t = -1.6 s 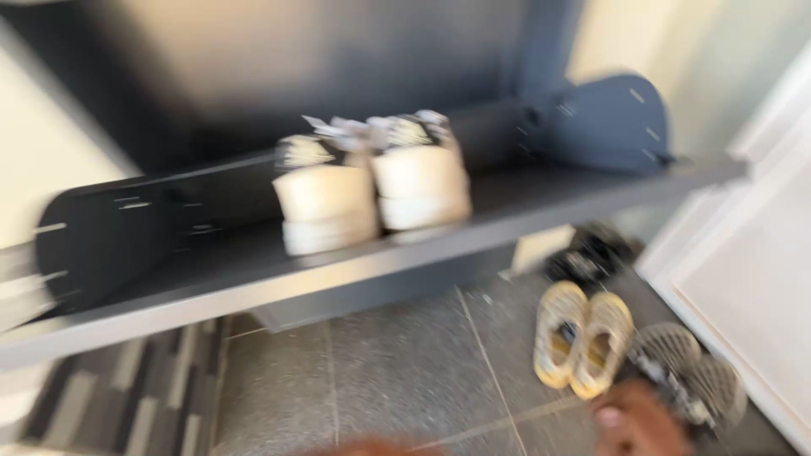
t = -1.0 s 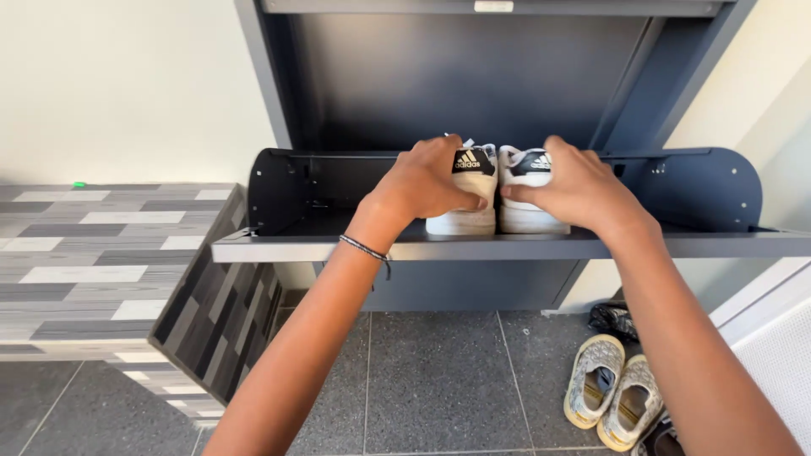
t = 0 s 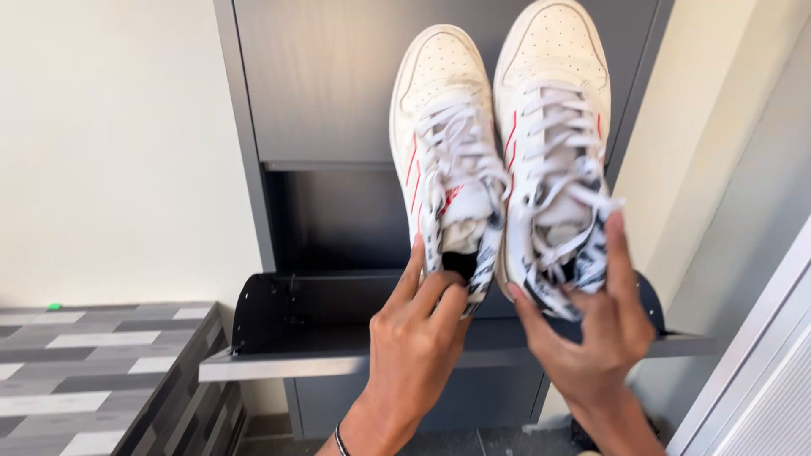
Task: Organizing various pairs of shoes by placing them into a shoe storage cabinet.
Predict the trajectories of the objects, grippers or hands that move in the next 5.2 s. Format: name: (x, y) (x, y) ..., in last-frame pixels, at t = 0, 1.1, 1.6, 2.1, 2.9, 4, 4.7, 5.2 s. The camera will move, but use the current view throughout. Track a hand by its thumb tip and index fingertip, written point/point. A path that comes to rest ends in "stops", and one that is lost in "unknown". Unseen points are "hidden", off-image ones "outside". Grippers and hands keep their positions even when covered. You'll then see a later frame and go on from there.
white Adidas sneaker (left shoe): (447, 171) outside outside outside outside stops
white Adidas sneaker (right shoe): (554, 158) outside outside outside outside stops
grey tilt-out cabinet drawer: (450, 355) (450, 355) (450, 355) (450, 355) (450, 355) (420, 199) (457, 160) (457, 160)
left hand: (467, 310)/(457, 298) outside outside outside unknown
right hand: (516, 282)/(573, 285) outside unknown

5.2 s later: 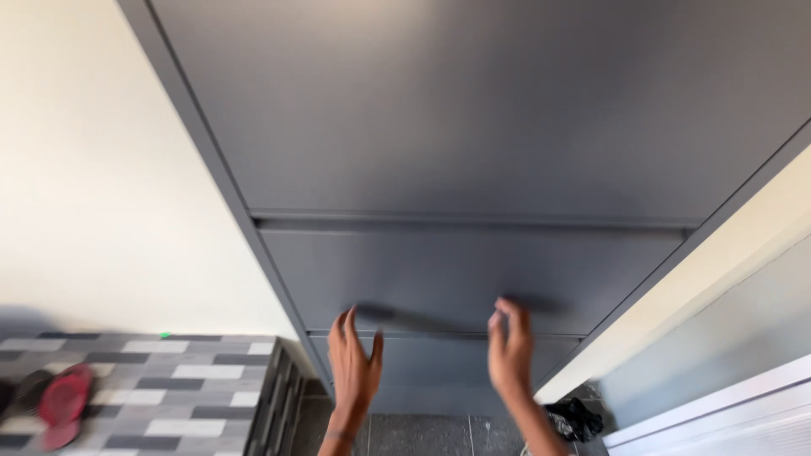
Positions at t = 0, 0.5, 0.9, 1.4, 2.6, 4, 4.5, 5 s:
floral slip-on shoe (left shoe): hidden hidden (370, 300) (370, 300) (382, 309) (536, 335) hidden hidden
floral slip-on shoe (right shoe): hidden hidden (489, 303) (489, 303) (491, 302) (558, 279) hidden hidden
grey tilt-out cabinet drawer: (456, 276) (483, 306) (480, 359) (461, 384) (485, 401) (429, 384) (469, 265) (464, 262)
left hand: (380, 327)/(351, 304) (296, 263)/(327, 272) (272, 353)/(304, 353) (310, 393)/(329, 392) (446, 351)/(429, 328) (394, 433)/(360, 389) (404, 245)/(371, 205) (410, 251)/(374, 205)
right hand: (494, 317)/(503, 300) (637, 276)/(583, 277) (614, 370)/(589, 370) (573, 414)/(550, 413) (546, 337)/(543, 328) (634, 355)/(642, 353) unknown

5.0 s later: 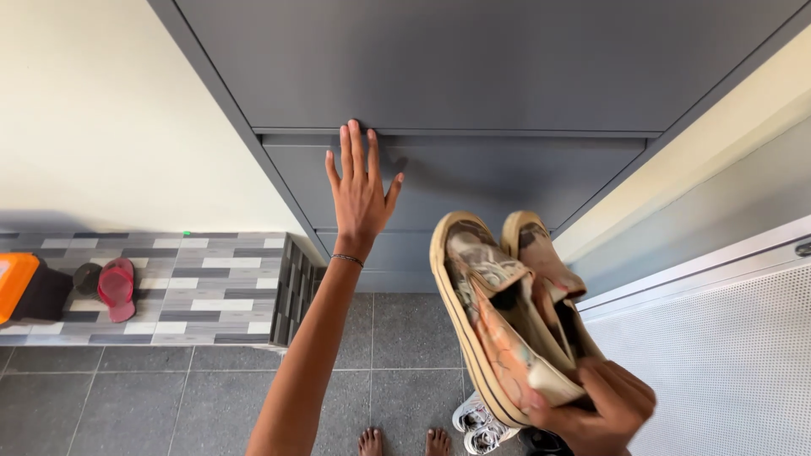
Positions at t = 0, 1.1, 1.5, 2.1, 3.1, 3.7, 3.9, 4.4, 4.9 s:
floral slip-on shoe (left shoe): hidden (446, 313) (408, 354) (415, 367) (419, 379) stops
floral slip-on shoe (right shoe): hidden (498, 312) (448, 361) (444, 372) (433, 388) stops
grey tilt-out cabinet drawer: (446, 180) (454, 145) (454, 145) hidden hidden hidden hidden hidden hidden
grey tilt-out cabinet drawer: (405, 280) (405, 280) (405, 280) (405, 280) (395, 332) (395, 357) (396, 364) (404, 362) (414, 351)
left hand: (400, 170)/(367, 129) (443, 368)/(432, 347) (404, 397)/(398, 379) (401, 399)/(412, 376) (334, 268)/(356, 255) (330, 322)/(348, 315) (332, 338)/(347, 328) (334, 356)/(347, 349) (377, 378)/(381, 371)

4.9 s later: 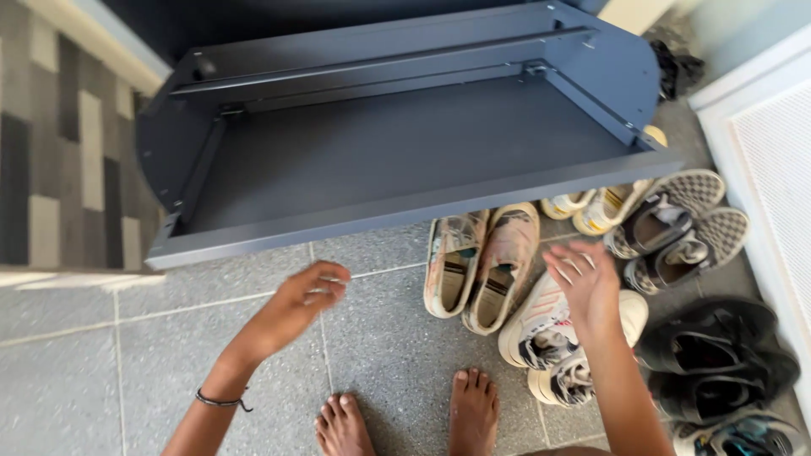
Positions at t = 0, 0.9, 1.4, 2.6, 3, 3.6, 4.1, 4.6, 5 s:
floral slip-on shoe (left shoe): (455, 263) (451, 259) (457, 250) outside (576, 67) (209, 184) (236, 151) (239, 163) (239, 163)
floral slip-on shoe (right shoe): (503, 267) (506, 257) (517, 255) outside (766, 83) (295, 170) (297, 137) (311, 143) (311, 143)
left hand: (336, 289)/(347, 271) (428, 310)/(430, 311) (435, 302)/(436, 306) (677, 288)/(674, 285) (521, 260)/(525, 250) (255, 239)/(238, 214) (246, 185)/(250, 149) (312, 185)/(318, 151) (519, 371)/(564, 339)
right hand: (606, 246)/(574, 246) (465, 321)/(476, 310) (472, 317)/(478, 310) (757, 312)/(786, 297) (652, 244)/(675, 216) (324, 213)/(342, 191) (279, 176)/(295, 162) (411, 199)/(422, 147) (617, 387)/(668, 386)

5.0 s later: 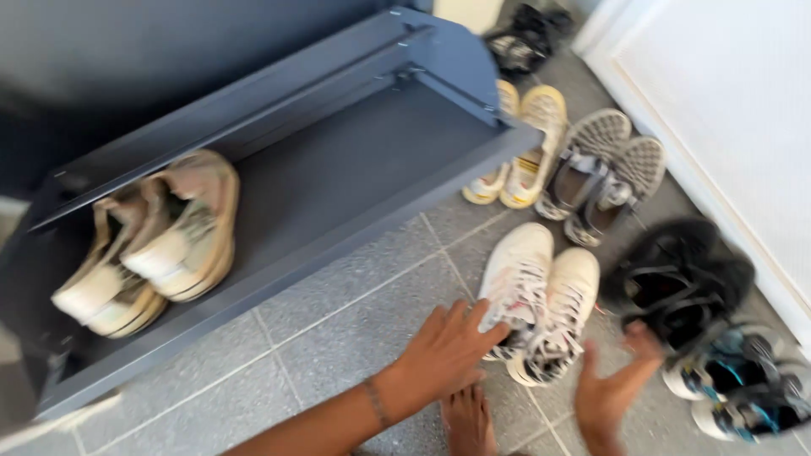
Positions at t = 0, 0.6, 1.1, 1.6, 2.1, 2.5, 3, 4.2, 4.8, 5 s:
white Adidas sneaker (left shoe): (513, 289) (513, 279) (613, 118) (409, 66) (271, 202) (277, 198) (262, 189) (201, 119) hidden hidden
white Adidas sneaker (right shoe): (559, 317) (584, 310) (780, 159) (598, 75) (325, 172) (329, 168) (311, 154) (268, 80) hidden hidden
grey tilt-out cabinet drawer: (304, 215) (304, 215) (304, 215) (304, 215) (304, 215) (304, 215) (304, 215) (291, 143) (230, 90) (251, 91)
left hand: (475, 365)/(503, 319) (485, 365)/(486, 354) (543, 253)/(542, 256) (455, 250)/(404, 222) (294, 222)/(243, 235) (296, 210)/(251, 190) (288, 220)/(224, 179) outside outside outside
right hand: (574, 342)/(615, 325) (531, 368)/(545, 366) (606, 269)/(631, 280) (538, 210)/(605, 162) (319, 191)/(326, 123) (327, 183)/(337, 132) (333, 187)/(341, 129) (367, 68)/outside outside outside

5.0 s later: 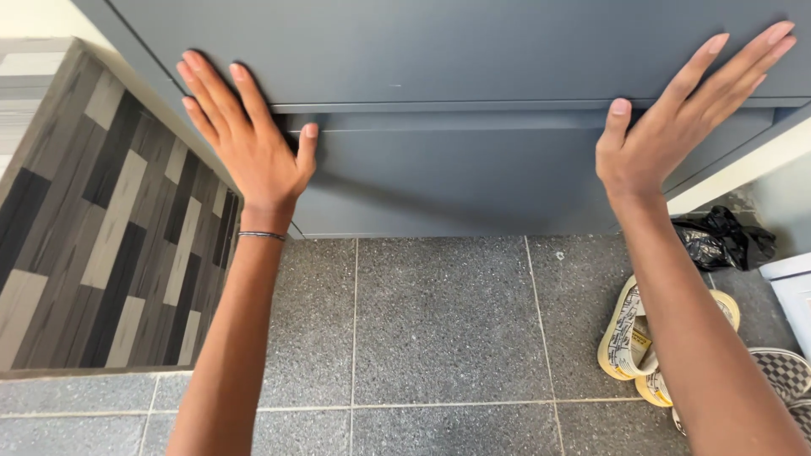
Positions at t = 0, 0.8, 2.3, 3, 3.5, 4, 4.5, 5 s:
grey tilt-out cabinet drawer: (469, 48) (469, 48) (502, 169) (552, 163) stops
grey tilt-out cabinet drawer: (469, 171) (463, 191) stops
left hand: (303, 118)/(229, 64) (307, 103)/(234, 30) (78, 241)/(144, 280) (314, 397)/(360, 369) outside outside outside outside
right hand: (628, 111)/(713, 58) (590, 86)/(684, 2) outside (765, 443)/(731, 391) outside outside outside outside

